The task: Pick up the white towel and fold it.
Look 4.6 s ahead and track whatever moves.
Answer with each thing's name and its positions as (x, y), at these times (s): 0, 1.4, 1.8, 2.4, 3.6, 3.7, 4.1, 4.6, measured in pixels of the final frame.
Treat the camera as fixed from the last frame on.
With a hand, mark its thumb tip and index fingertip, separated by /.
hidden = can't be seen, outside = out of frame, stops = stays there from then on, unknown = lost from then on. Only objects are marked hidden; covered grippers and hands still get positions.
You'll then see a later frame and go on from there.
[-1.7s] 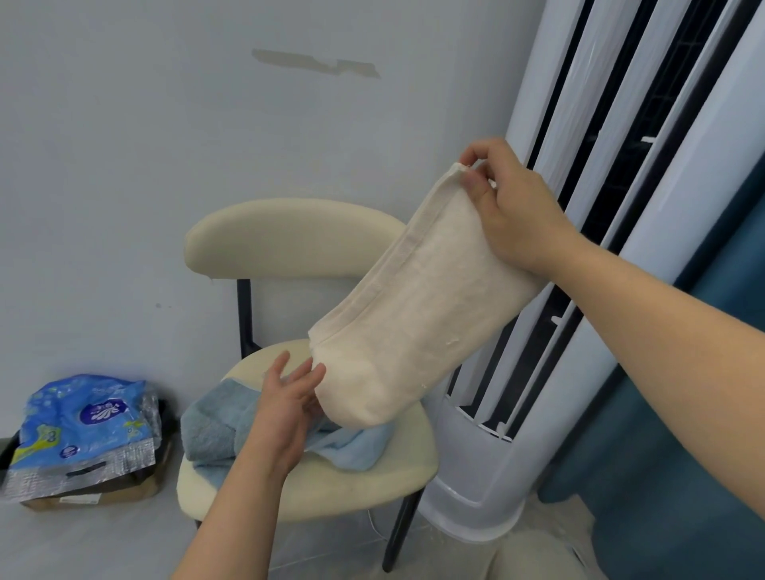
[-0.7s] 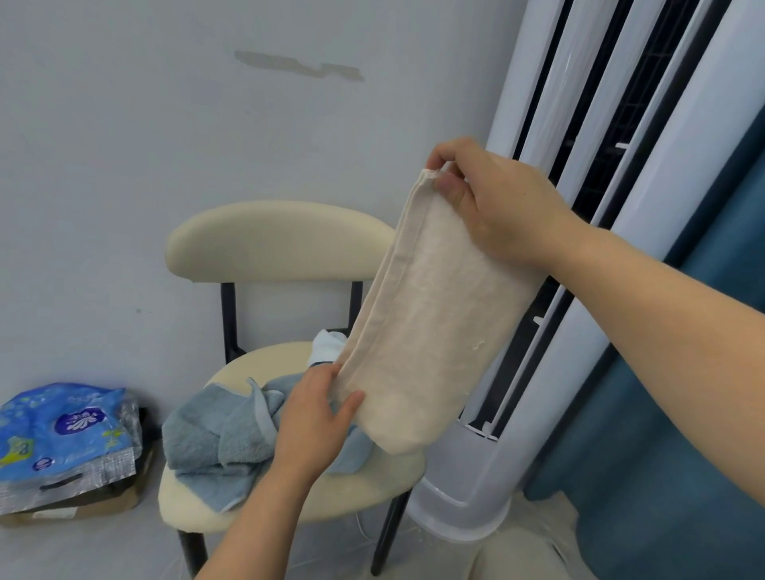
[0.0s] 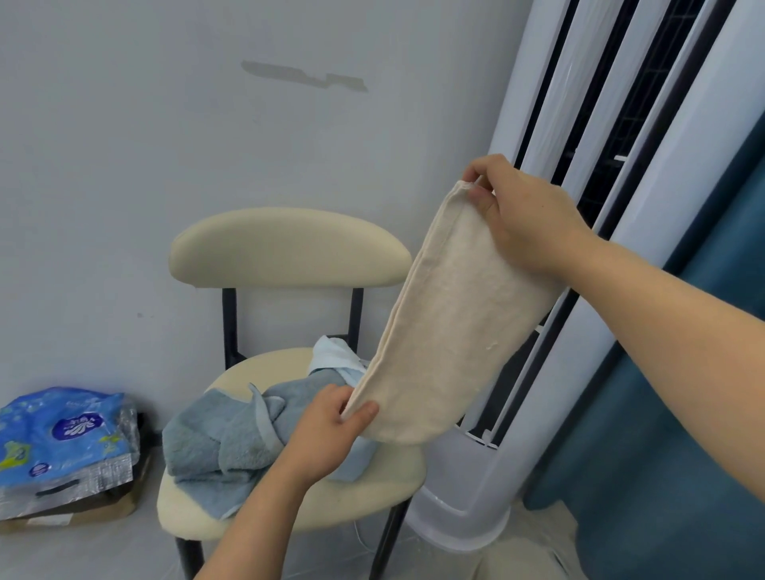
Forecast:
white towel: (452, 317) (319, 252) (324, 304) (331, 441) (311, 403) (316, 396) (347, 390) (378, 414)
left hand: (377, 397)/(355, 423) (196, 124)/(203, 144) (179, 272)/(152, 279) (195, 451)/(197, 463) (213, 388)/(196, 382) (220, 385)/(190, 381) (207, 395)/(172, 388) (184, 442)/(139, 424)
right hand: (476, 182)/(472, 181) (446, 177)/(439, 180) (459, 246)/(450, 245) (434, 403)/(433, 403) (390, 344)/(391, 342) (401, 337)/(401, 334) (453, 328)/(454, 320) (494, 334)/(491, 316)

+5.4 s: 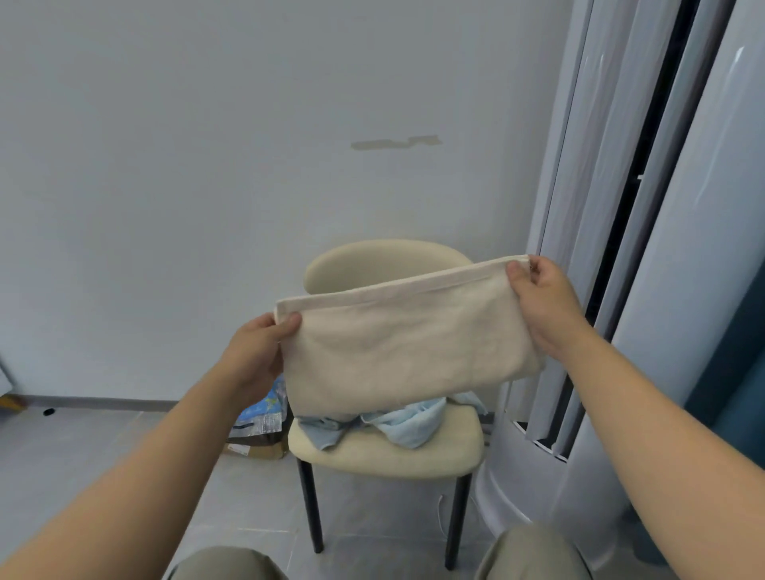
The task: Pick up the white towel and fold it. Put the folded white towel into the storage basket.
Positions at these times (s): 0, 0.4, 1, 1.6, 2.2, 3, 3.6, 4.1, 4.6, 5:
white towel: (406, 343) (402, 348) (399, 416) (390, 451) (383, 411) (318, 304) (128, 156) outside outside outside
left hand: (299, 318)/(307, 321) (271, 296)/(275, 305) (323, 363)/(331, 333) (395, 368)/(383, 360) (367, 356)/(362, 336) (277, 276)/(280, 282) (39, 123)/(65, 160) outside outside outside
right hand: (511, 260)/(509, 263) (519, 276)/(522, 275) (469, 345)/(474, 349) (404, 363)/(408, 363) (429, 373)/(440, 373) (345, 273)/(352, 284) (168, 124)/(180, 148) outside outside outside

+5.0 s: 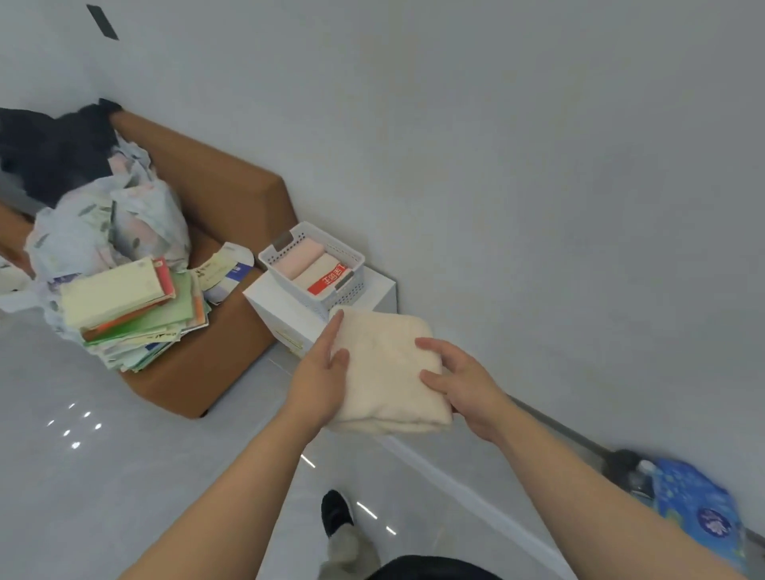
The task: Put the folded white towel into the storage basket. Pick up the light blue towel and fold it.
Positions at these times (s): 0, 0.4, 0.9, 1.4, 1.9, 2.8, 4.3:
white towel: (386, 371) (325, 277) (310, 241) (318, 253) (316, 257) (317, 225) hidden
left hand: (342, 347)/(345, 313) (303, 280)/(322, 259) (286, 249)/(309, 236) (302, 265)/(320, 253) (300, 273)/(324, 254) (312, 237)/(315, 242) outside
right hand: (422, 372)/(416, 342) (356, 299)/(360, 269) (323, 264)/(339, 246) (327, 277)/(345, 263) (322, 284)/(342, 263) (337, 242)/(334, 251) outside

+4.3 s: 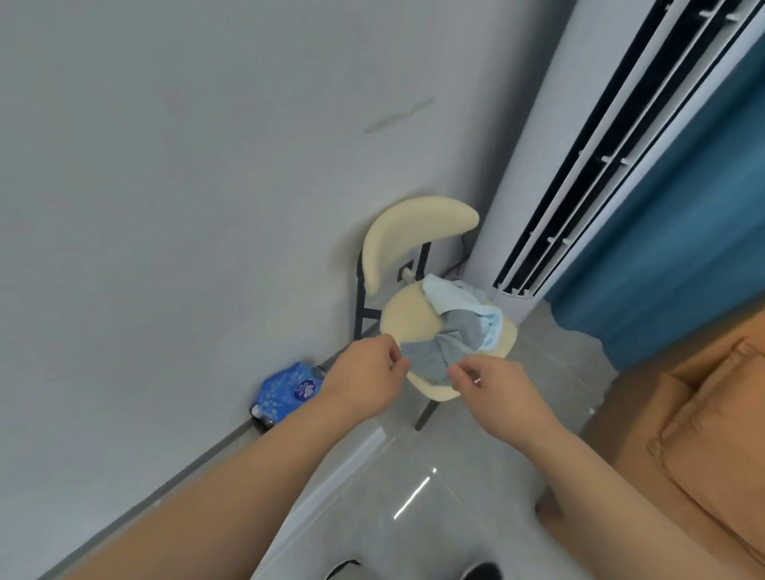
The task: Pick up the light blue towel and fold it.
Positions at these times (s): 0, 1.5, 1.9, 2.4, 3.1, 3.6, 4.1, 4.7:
light blue striped towel: (469, 306) (469, 306) (469, 304) (491, 320) (518, 271) (522, 272) (518, 268) (505, 284)
left hand: (406, 357)/(397, 363) (541, 298)/(542, 301) (511, 330)/(512, 333) (525, 331)/(521, 328) (564, 258)/(539, 253) (550, 243)/(542, 260) (522, 252)/(512, 258) (485, 285)/(472, 285)
right hand: (454, 367)/(460, 390) (536, 278)/(527, 284) (500, 317)/(491, 320) (521, 305)/(504, 307) (565, 209)/(553, 210) (586, 189)/(587, 197) (584, 229)/(600, 219) (591, 237)/(607, 226)

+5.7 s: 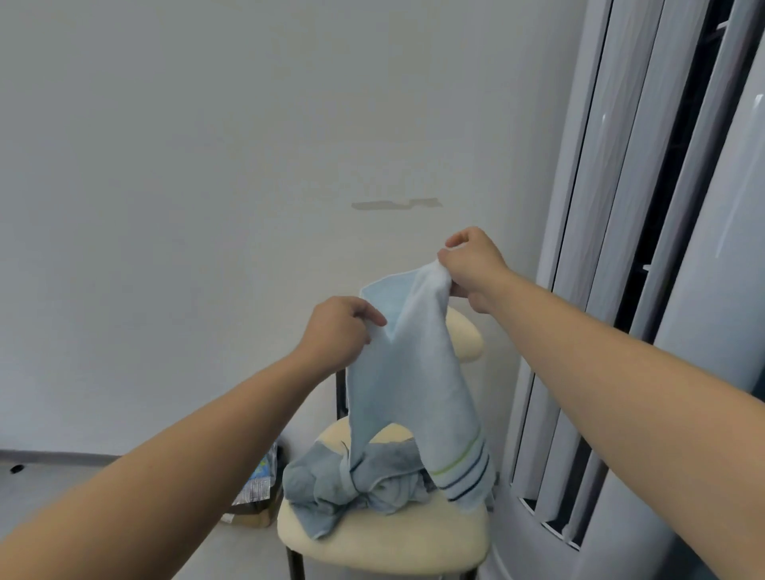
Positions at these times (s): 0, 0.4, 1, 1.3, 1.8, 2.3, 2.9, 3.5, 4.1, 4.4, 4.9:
light blue striped towel: (410, 377) (381, 426) (390, 422) (382, 424) (391, 420) (386, 415) (393, 411) (395, 402) (353, 440) (350, 442) (381, 445)
left hand: (349, 326)/(383, 325) (399, 318)/(386, 340) (398, 320)/(401, 329) (371, 356)/(364, 352) (380, 353)/(355, 364) (311, 369)/(311, 374) (310, 344)/(313, 348) (305, 333)/(299, 335) (365, 316)/(350, 308) (369, 325)/(349, 312) (376, 335)/(357, 320)
right hand: (447, 257)/(443, 250) (412, 277)/(393, 262) (400, 319)/(398, 319) (416, 305)/(410, 317) (401, 312)/(416, 321) (456, 317)/(472, 324) (489, 331)/(512, 337) (485, 324)/(516, 331) (403, 338)/(406, 330) (390, 323)/(389, 314) (390, 328)/(389, 322)

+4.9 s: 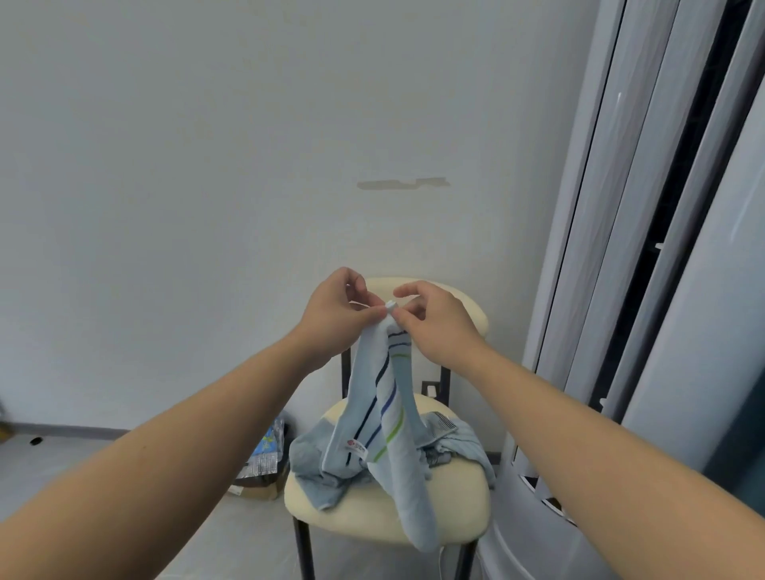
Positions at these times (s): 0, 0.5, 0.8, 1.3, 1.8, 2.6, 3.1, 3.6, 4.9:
light blue striped towel: (385, 419) (403, 400) (421, 378) (413, 378) (403, 380) (398, 382) (393, 392) (403, 384) (400, 423)
left hand: (381, 311)/(362, 296) (385, 384)/(386, 376) (365, 395)/(357, 410) (316, 330)/(317, 334) (306, 314)/(306, 308) (301, 290)/(303, 293) (303, 297)/(307, 302) (308, 304)/(316, 306) (387, 309)/(382, 299)
right hand: (395, 304)/(394, 298) (430, 262)/(427, 265) (467, 239)/(462, 242) (512, 263)/(499, 252) (501, 277)/(503, 276) (494, 295)/(502, 296) (490, 307)/(495, 310) (497, 295)/(499, 297) (405, 349)/(453, 354)

